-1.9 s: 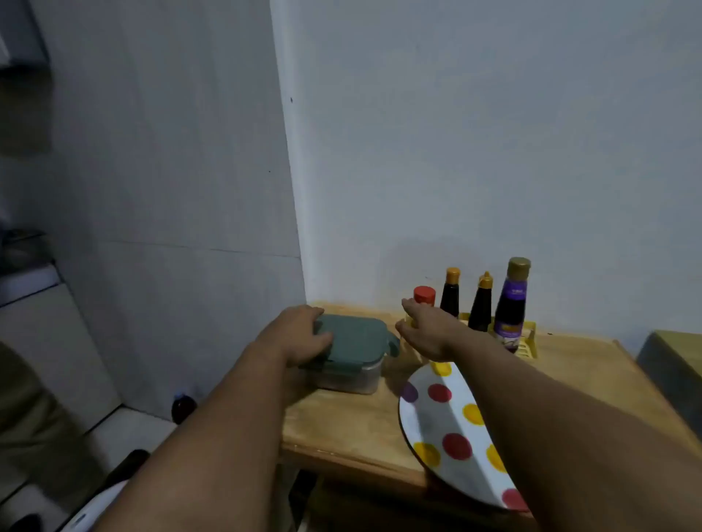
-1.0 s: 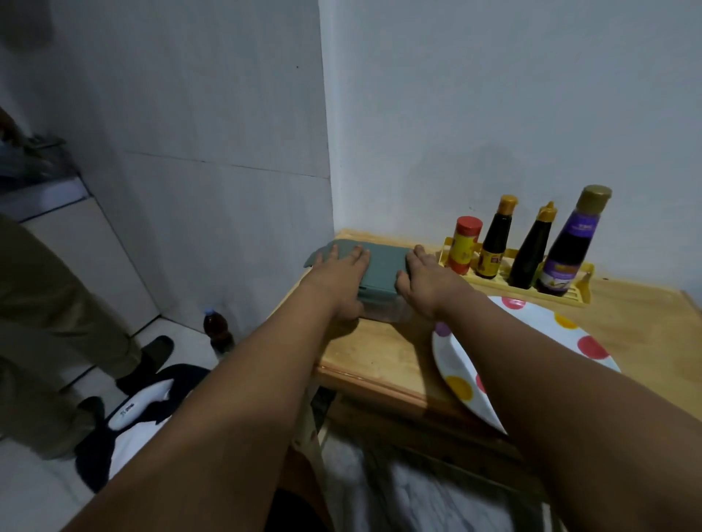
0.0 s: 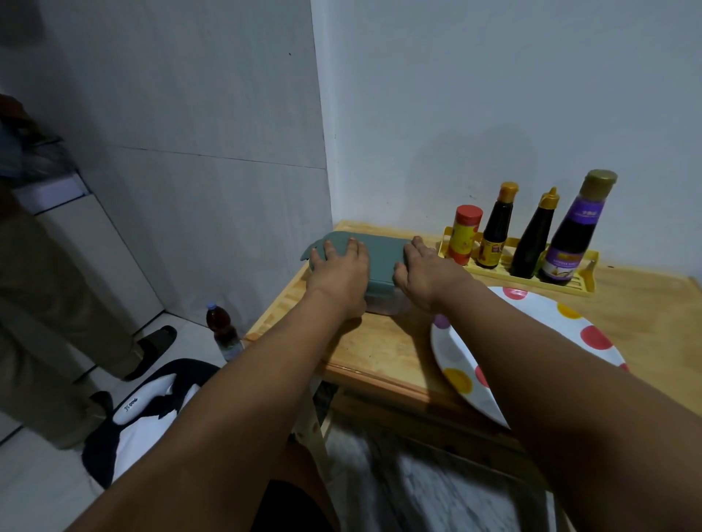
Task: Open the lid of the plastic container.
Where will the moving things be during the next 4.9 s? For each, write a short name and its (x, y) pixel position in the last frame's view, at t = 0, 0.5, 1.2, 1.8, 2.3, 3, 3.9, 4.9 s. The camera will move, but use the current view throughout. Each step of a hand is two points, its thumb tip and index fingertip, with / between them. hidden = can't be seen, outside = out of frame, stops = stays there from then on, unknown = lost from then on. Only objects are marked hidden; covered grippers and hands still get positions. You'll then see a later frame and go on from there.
green container lid: (367, 257) (368, 257) (368, 257) (369, 257) (369, 256) (365, 259) (358, 272) (372, 250)
left hand: (362, 301)/(360, 241) (362, 300)/(359, 240) (362, 298)/(360, 240) (365, 295)/(363, 245) (358, 291)/(363, 263) (337, 249)/(316, 243) (318, 258)/(308, 253) (340, 241)/(326, 231)
right hand: (397, 262)/(408, 241) (397, 261)/(409, 240) (396, 261)/(409, 241) (400, 260)/(412, 241) (400, 259)/(411, 238) (399, 267)/(408, 264) (400, 275)/(414, 259) (407, 247)/(412, 236)

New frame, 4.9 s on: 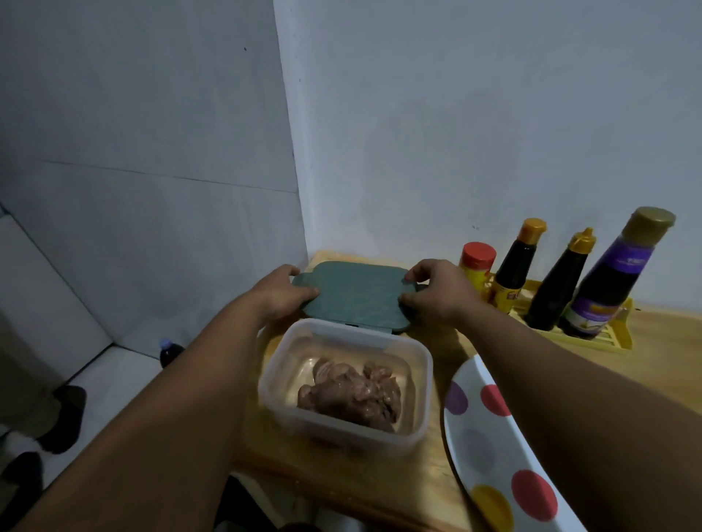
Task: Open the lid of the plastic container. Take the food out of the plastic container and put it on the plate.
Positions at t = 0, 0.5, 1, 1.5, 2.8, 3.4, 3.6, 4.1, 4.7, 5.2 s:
green container lid: (356, 292) (356, 303) (360, 305) (371, 310) stops
long strip of raw meat: (349, 378) (349, 378) (349, 378) (349, 378) (354, 386) (369, 350) (405, 334) (545, 358) (566, 413) (570, 425)
left hand: (318, 286)/(299, 270) (317, 299)/(301, 292) (317, 292)/(299, 269) (339, 345)/(332, 325) (333, 346)/(336, 363) (350, 291)/(352, 310) (377, 279)/(379, 296) (497, 297)/(492, 317) (511, 364)/(509, 388) (514, 346)/(502, 349)
right hand: (402, 295)/(407, 280) (400, 306)/(404, 288) (401, 302)/(400, 274) (389, 360)/(377, 337) (380, 376)/(379, 364) (387, 338)/(388, 350) (423, 319)/(421, 335) (542, 355)/(546, 344) (576, 390)/(575, 380) (583, 357)/(585, 357)

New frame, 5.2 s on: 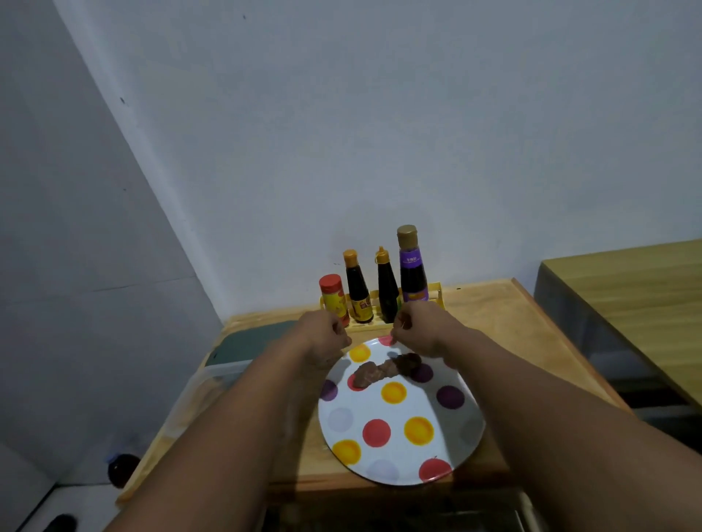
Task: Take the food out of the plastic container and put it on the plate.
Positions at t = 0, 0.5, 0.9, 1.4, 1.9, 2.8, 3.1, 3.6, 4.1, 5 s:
thin piece of raw meat: hidden hidden hidden (209, 418) (204, 406) (237, 338) (327, 336) (390, 393) (372, 392) (372, 392)
left hand: (349, 336)/(344, 341) (263, 331)/(267, 343) (236, 382)/(232, 385) (238, 402)/(244, 398) (233, 373)/(237, 383) (245, 304)/(251, 306) (319, 321)/(315, 320) (357, 381)/(363, 380) (337, 345)/(342, 338) (246, 399)/(242, 400)
right hand: (393, 329)/(396, 328) (310, 332)/(314, 336) (266, 368)/(257, 363) (247, 402)/(265, 393) (254, 399)/(264, 392) (290, 324)/(288, 327) (362, 317)/(366, 315) (416, 358)/(415, 353) (394, 341)/(389, 329) (268, 364)/(258, 364)

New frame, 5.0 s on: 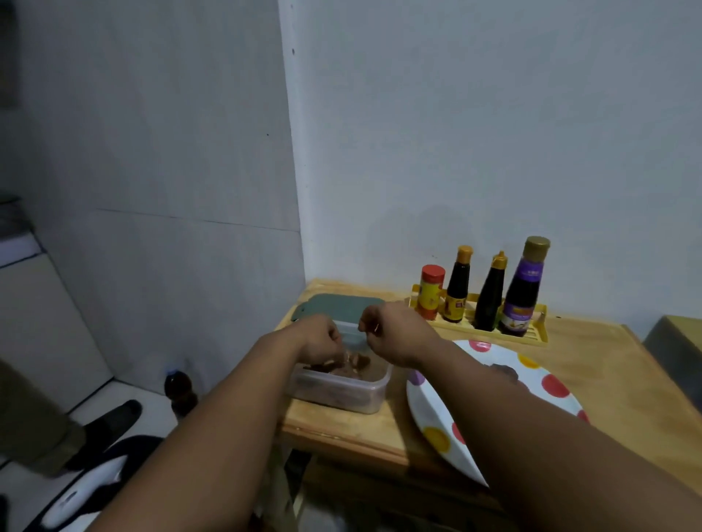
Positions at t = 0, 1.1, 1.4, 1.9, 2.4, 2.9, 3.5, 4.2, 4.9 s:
smooth slice of raw meat: (332, 365) (336, 366) (338, 356) (383, 321) (468, 345) (499, 407) stops
left hand: (342, 358)/(338, 358) (340, 360)/(335, 362) (343, 338)/(345, 343) (380, 312)/(386, 291) (461, 326)/(463, 317) (499, 375)/(489, 376) (434, 318)/(437, 315) (332, 347)/(333, 350) (338, 360)/(338, 354)
right hand: (373, 332)/(361, 329) (368, 343)/(357, 342) (372, 339)/(359, 332) (392, 320)/(399, 316) (478, 334)/(483, 339) (512, 388)/(513, 395) (468, 346)/(461, 342) (367, 344)/(356, 337) (356, 367)/(350, 361)

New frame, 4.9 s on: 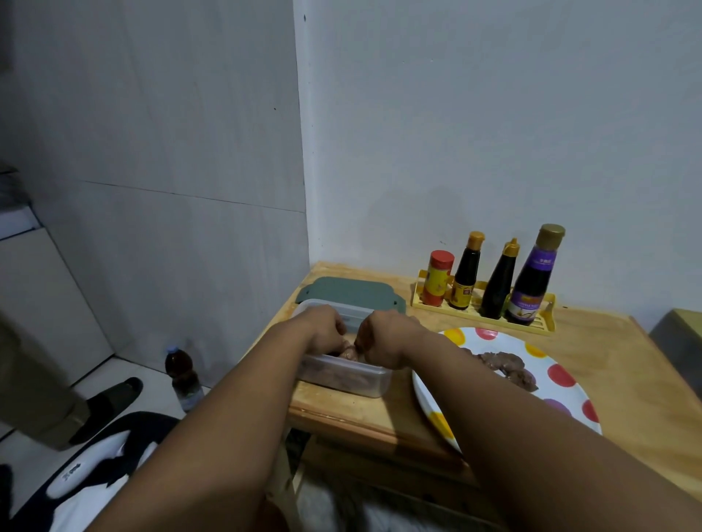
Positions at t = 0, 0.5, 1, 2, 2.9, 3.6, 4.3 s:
rounded chunk of raw meat: (348, 351) (351, 353) (348, 349) (377, 285) (498, 364) (505, 420) hidden
left hand: (344, 343)/(344, 337) (350, 353)/(346, 356) (346, 342)/(342, 341) (379, 270)/(381, 269) (504, 353)/(503, 359) (486, 357)/(477, 347) (368, 314)/(359, 317)
right hand: (362, 351)/(357, 344) (364, 353)/(358, 346) (362, 348)/(357, 343) (376, 292)/(379, 290) (518, 348)/(524, 357) (507, 369)/(516, 374) (390, 314)/(388, 313)

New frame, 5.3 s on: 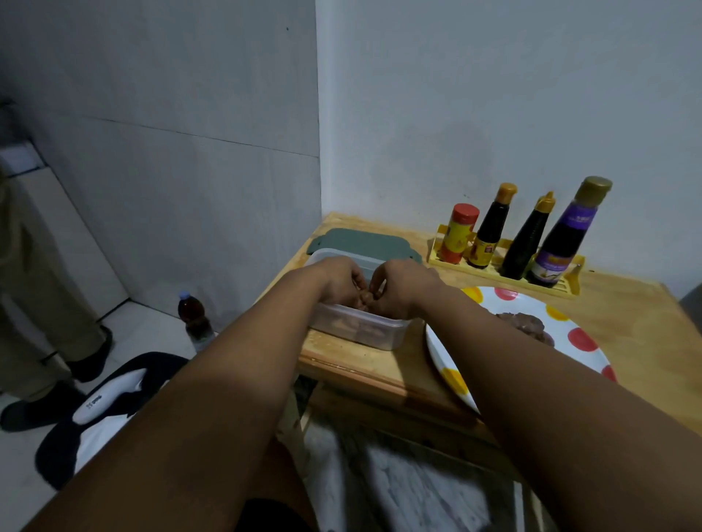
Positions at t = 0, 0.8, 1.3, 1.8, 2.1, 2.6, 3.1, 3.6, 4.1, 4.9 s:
lumpy piece of raw meat: (365, 298) (367, 287) (381, 282) (395, 272) (395, 272) (379, 273) (394, 245) (531, 274) (566, 336) (576, 358)
left hand: (355, 300)/(365, 299) (352, 294)/(362, 274) (363, 287)/(369, 253) (376, 283)/(378, 272) (376, 275)/(378, 264) (375, 241)/(378, 237) (389, 230)/(394, 221) (510, 259)/(519, 260) (558, 311)/(560, 299) (576, 305)/(578, 298)
right hand: (363, 298)/(372, 295) (372, 283)/(367, 259) (386, 246)/(381, 230) (401, 232)/(398, 219) (409, 236)/(405, 226) (392, 265)/(394, 237) (391, 259)/(396, 241) (552, 281)/(547, 284) (583, 352)/(585, 355) (586, 339)/(581, 333)

